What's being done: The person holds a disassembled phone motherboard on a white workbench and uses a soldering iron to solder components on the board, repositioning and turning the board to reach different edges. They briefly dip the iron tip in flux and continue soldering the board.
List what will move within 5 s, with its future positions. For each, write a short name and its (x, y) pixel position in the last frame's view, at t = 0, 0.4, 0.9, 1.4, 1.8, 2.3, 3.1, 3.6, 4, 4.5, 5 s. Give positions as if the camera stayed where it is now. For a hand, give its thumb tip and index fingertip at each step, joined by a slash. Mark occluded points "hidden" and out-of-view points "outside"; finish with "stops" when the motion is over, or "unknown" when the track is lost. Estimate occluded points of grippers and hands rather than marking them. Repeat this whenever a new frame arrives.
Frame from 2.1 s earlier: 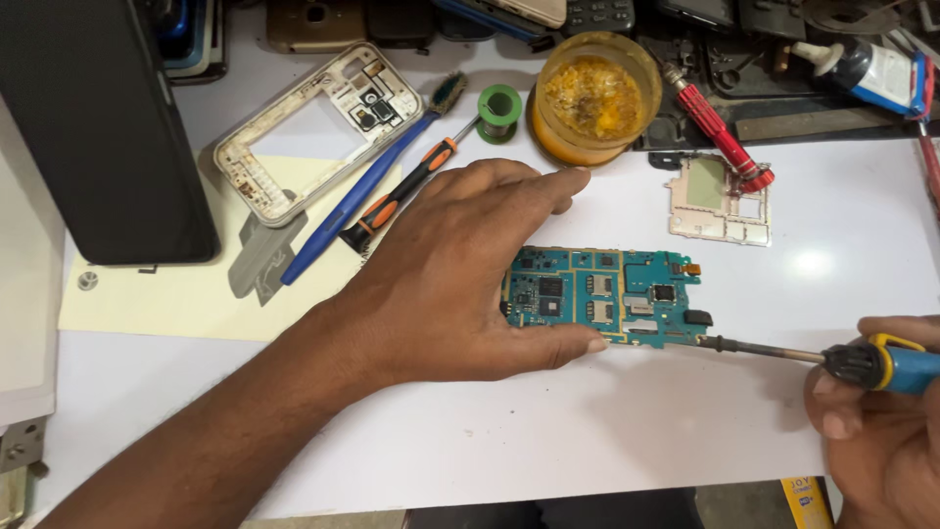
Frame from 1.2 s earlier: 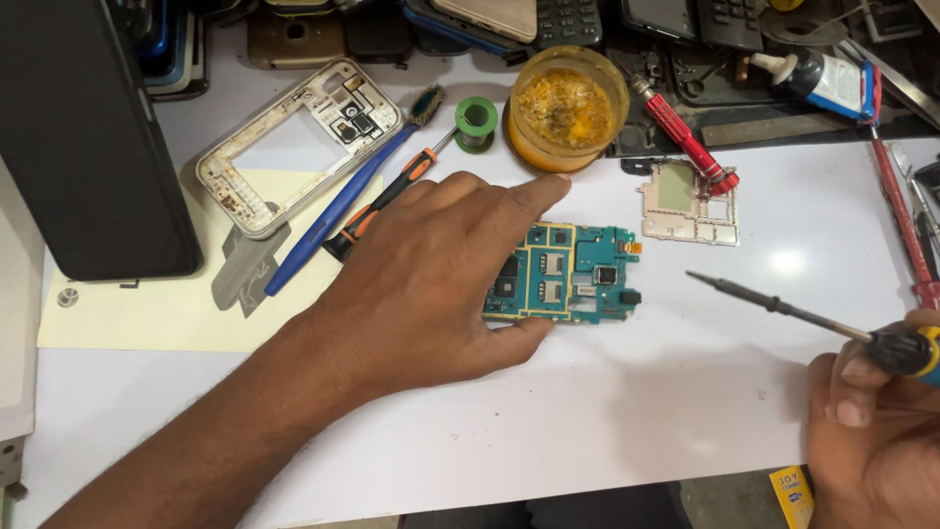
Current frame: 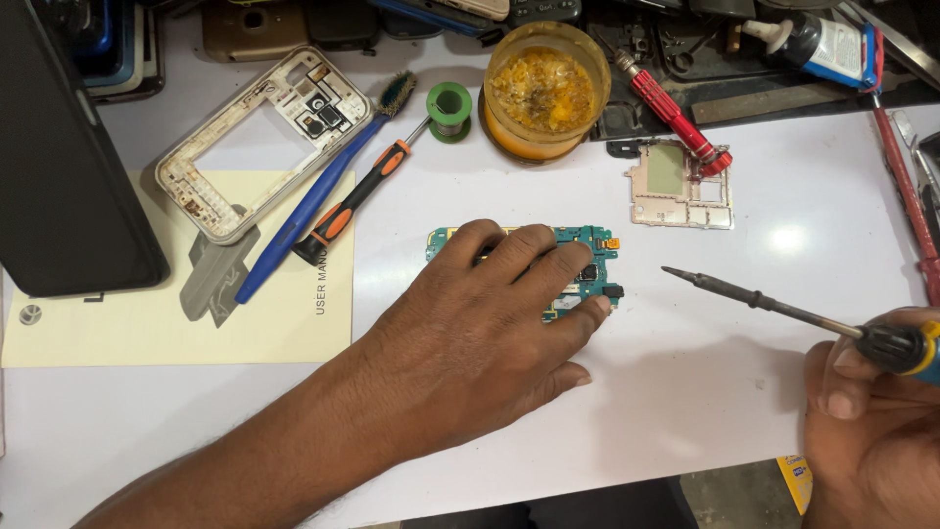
teal phone motherboard: (540, 273) (547, 276) (534, 279) (536, 278) (540, 301) (538, 310) stops
blue-handled soldering iron: (877, 342) (877, 343) (874, 343) (856, 349) (853, 354) (829, 367) (822, 363) (827, 367) (827, 366) (824, 355) (822, 351)
left hand: (579, 391)/(592, 310) (575, 370)/(598, 288) (546, 336)/(516, 229) (521, 308)/(523, 242) (542, 369)/(539, 254) (532, 372)/(542, 265) (533, 375)/(546, 268) (532, 373)/(546, 265) (533, 374)/(546, 267) (536, 373)/(546, 273) (533, 372)/(544, 277)
right hand: outside/(880, 364) outside/(887, 359) outside/(876, 359) (930, 359)/(872, 350) (917, 381)/(869, 375) (897, 385)/(853, 386) (898, 362)/(840, 376) (902, 371)/(847, 381) (904, 366)/(851, 378) (897, 355)/(855, 369) (899, 355)/(855, 366)

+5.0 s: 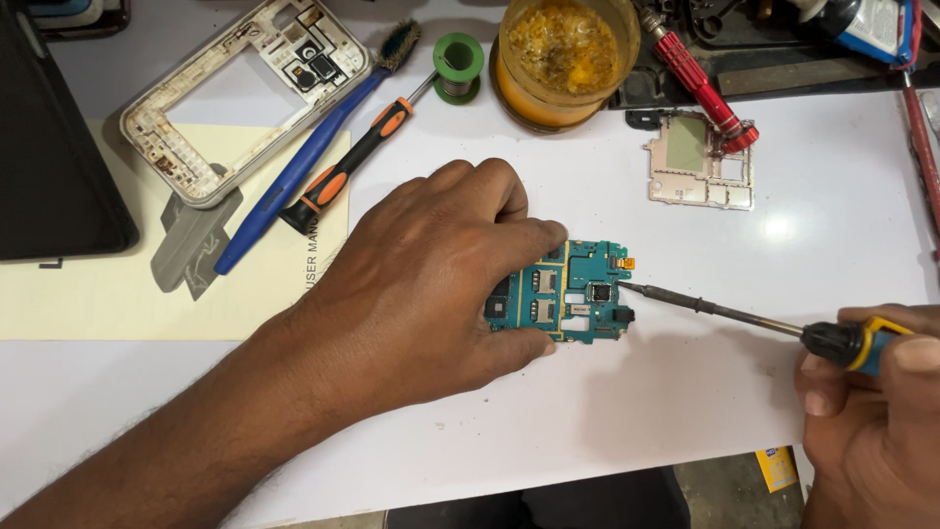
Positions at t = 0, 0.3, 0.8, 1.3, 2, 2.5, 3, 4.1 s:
blue-handled soldering iron: (824, 339) (824, 336) (823, 335) (861, 328) (824, 342) (818, 338) (819, 330) (819, 341)
right hand: (905, 345)/(856, 355) (917, 335)/(863, 349) (906, 343)/(859, 338) (905, 345)/(880, 335) (887, 369)/(857, 351) (878, 364)/(851, 349) (889, 351)/(850, 340) (881, 353)/(848, 348)

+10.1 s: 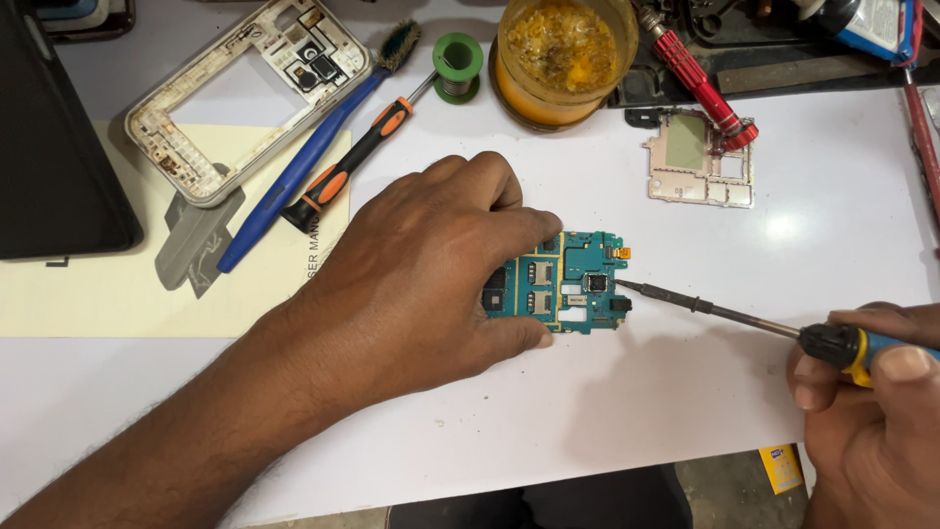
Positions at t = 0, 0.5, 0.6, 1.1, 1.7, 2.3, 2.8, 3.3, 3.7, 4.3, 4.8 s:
teal phone motherboard: (539, 281) (540, 281) (540, 281) (541, 281) (540, 280) (540, 280) (563, 266) (566, 232) (543, 265) (537, 274) (536, 274)
blue-handled soldering iron: (821, 342) (820, 340) (819, 341) (828, 347) (821, 342) (833, 340) (869, 339) (920, 333) (885, 336) (828, 348) (812, 342)
left hand: (537, 351)/(545, 243) (537, 351)/(545, 244) (538, 351)/(546, 243) (535, 350)/(546, 239) (537, 349)/(545, 242) (535, 350)/(543, 241) (540, 299)/(571, 234) (540, 251)/(565, 213) (544, 307)/(549, 210) (538, 340)/(549, 227) (544, 347)/(546, 228)
right hand: (890, 346)/(848, 348) (873, 350)/(844, 349) (873, 353)/(846, 350) (887, 357)/(851, 358) (876, 348)/(850, 348) (896, 355)/(858, 351) outside/(881, 361) outside/(901, 379) outside/(891, 359) (880, 367)/(853, 356) (858, 358)/(845, 343)

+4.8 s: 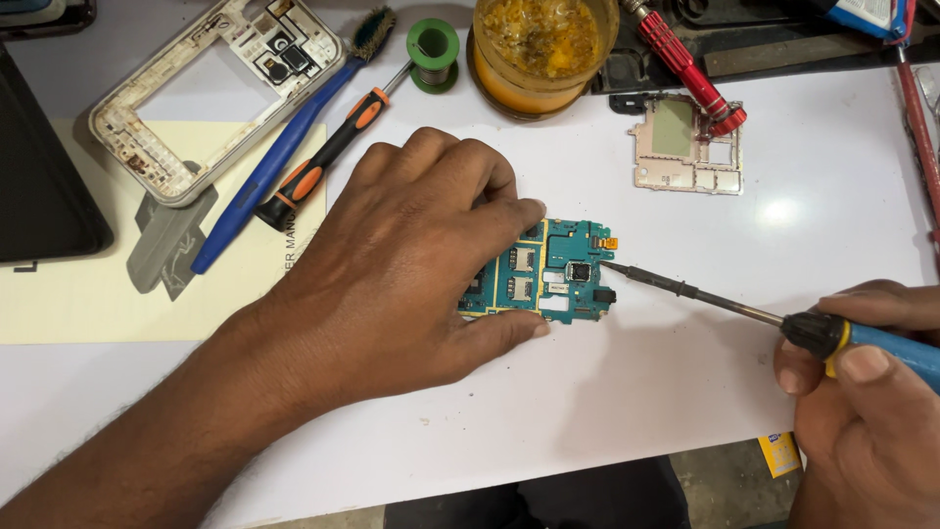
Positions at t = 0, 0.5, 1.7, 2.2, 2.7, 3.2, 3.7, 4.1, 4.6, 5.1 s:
blue-handled soldering iron: (805, 329) (804, 330) (867, 296) (811, 312) (801, 309) stops
left hand: (532, 342)/(531, 220) (528, 337)/(532, 235) stops
right hand: (851, 345)/(838, 329) (850, 343)/(838, 333) (888, 328)/(872, 328) (848, 321)/(844, 326) (840, 309)/(838, 321) (840, 310)/(833, 319) (839, 312)/(832, 323) (838, 313)/(834, 321) (839, 311)/(834, 322) (839, 305)/(839, 316)

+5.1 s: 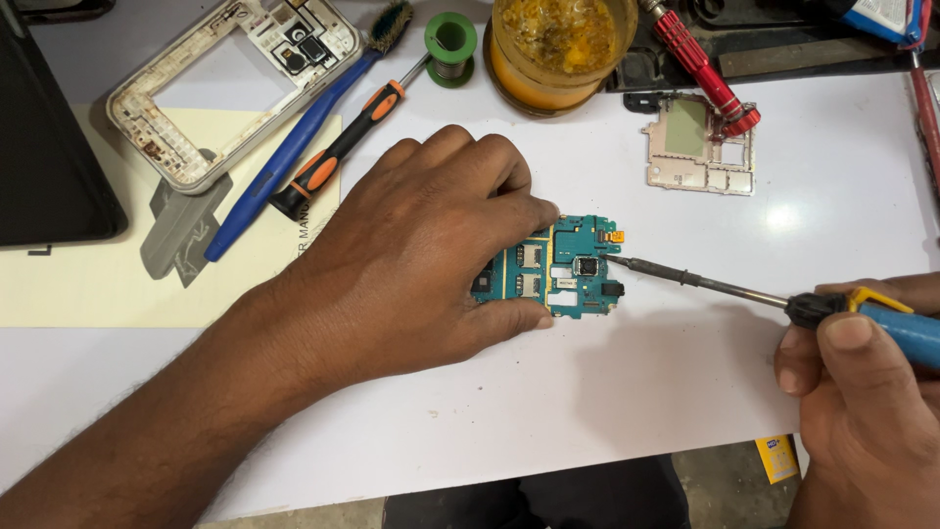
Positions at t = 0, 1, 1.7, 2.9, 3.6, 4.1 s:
blue-handled soldering iron: (809, 310) (814, 312) (810, 323) (836, 303) (816, 320) (816, 315)
right hand: (847, 308)/(846, 320) (846, 325)/(842, 325) (829, 336)/(840, 323) (866, 328)/(861, 303) (877, 332)/(862, 315) (871, 323)/(858, 309)

